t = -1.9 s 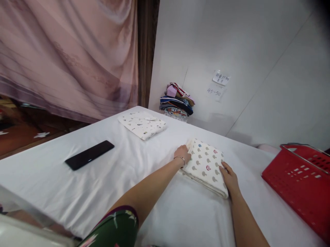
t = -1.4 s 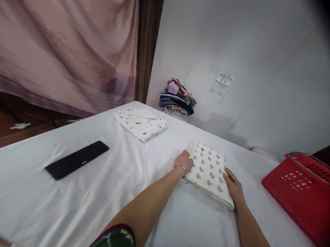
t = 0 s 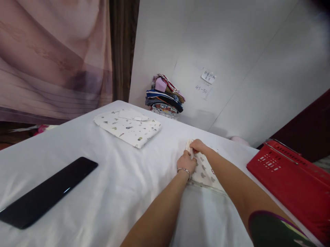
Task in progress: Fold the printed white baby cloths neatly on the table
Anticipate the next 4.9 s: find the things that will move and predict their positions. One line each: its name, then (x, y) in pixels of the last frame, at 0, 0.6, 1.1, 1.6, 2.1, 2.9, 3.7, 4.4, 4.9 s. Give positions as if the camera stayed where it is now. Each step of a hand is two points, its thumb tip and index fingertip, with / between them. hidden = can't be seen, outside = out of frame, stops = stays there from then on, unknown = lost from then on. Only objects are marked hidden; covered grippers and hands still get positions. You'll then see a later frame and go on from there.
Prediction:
right hand: (191, 148)/(191, 148) (187, 149)/(190, 151) (186, 147)/(189, 149) (193, 145)/(191, 144) (190, 144)/(189, 140) (196, 163)/(194, 156) (196, 177)/(192, 172) (195, 153)/(192, 149) (188, 146)/(187, 143)

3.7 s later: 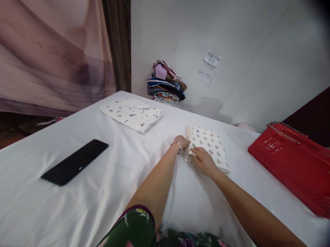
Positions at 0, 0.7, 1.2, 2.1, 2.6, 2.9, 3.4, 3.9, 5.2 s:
left hand: (191, 143)/(187, 143) (188, 145)/(186, 144) (188, 145)/(186, 144) (187, 144)/(186, 143) (188, 142)/(186, 140) (198, 146)/(197, 138) (198, 148)/(195, 141) (197, 149)/(195, 141) (196, 150)/(194, 142)
right hand: (194, 156)/(190, 152) (194, 136)/(192, 133) (188, 130)/(188, 128) (210, 141)/(210, 138) (231, 161)/(230, 158) (233, 164)/(231, 161) (228, 172)/(228, 160) (227, 171)/(224, 161) (210, 138)/(211, 135)

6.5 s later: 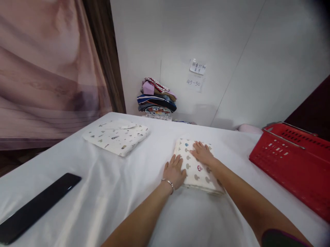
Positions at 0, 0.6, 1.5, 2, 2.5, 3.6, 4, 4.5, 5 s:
folded cream cloth with grey and red motifs: (197, 165) (197, 165) (198, 166) (201, 167) (218, 181) (217, 181) (216, 181) stops
left hand: (184, 170)/(183, 159) (185, 171)/(184, 160) (179, 163)/(176, 158) (186, 170)/(179, 166) (185, 170)/(186, 173) (187, 162)/(189, 156) (187, 161)/(186, 158) (184, 162)/(186, 160) (182, 162)/(184, 160)
right hand: (191, 151)/(193, 144) (191, 160)/(192, 151) (220, 173)/(224, 167) (225, 174)/(228, 166) (223, 160)/(225, 157) (216, 157)/(220, 154) stops

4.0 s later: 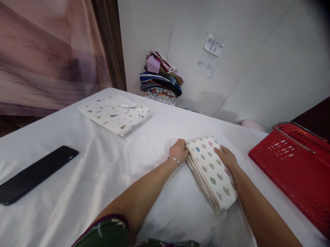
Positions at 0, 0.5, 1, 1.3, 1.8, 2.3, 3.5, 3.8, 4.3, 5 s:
left hand: (186, 149)/(186, 146) (184, 149)/(185, 148) (182, 149)/(184, 148) (182, 150)/(184, 148) (183, 148)/(186, 146) (184, 149)/(186, 147) (183, 149)/(185, 147) (183, 150)/(185, 147) (183, 150)/(184, 147) (192, 153)/(198, 150)
right hand: (216, 148)/(220, 146) (216, 148)/(220, 146) (216, 148)/(220, 146) (216, 148)/(219, 146) (202, 163)/(201, 161) (198, 165)/(197, 167) (197, 166)/(197, 168) (196, 167)/(197, 168) (196, 166)/(197, 168) (194, 167)/(194, 168)

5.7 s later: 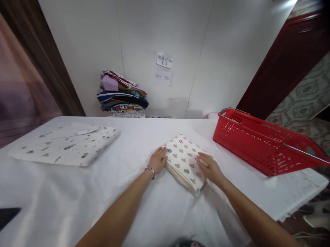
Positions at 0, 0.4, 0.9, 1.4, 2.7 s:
left hand: (166, 157)/(168, 150) (164, 155)/(158, 150) (171, 160)/(173, 163) (177, 160)/(176, 167) (182, 163)/(182, 164)
right hand: (199, 164)/(197, 158) (205, 153)/(205, 151) (201, 153)/(200, 153) (201, 153)/(200, 152) (191, 171)/(190, 164)

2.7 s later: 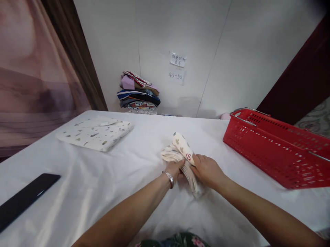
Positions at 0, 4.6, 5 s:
white baby garment with small scattered prints: (95, 133) hidden (153, 158)

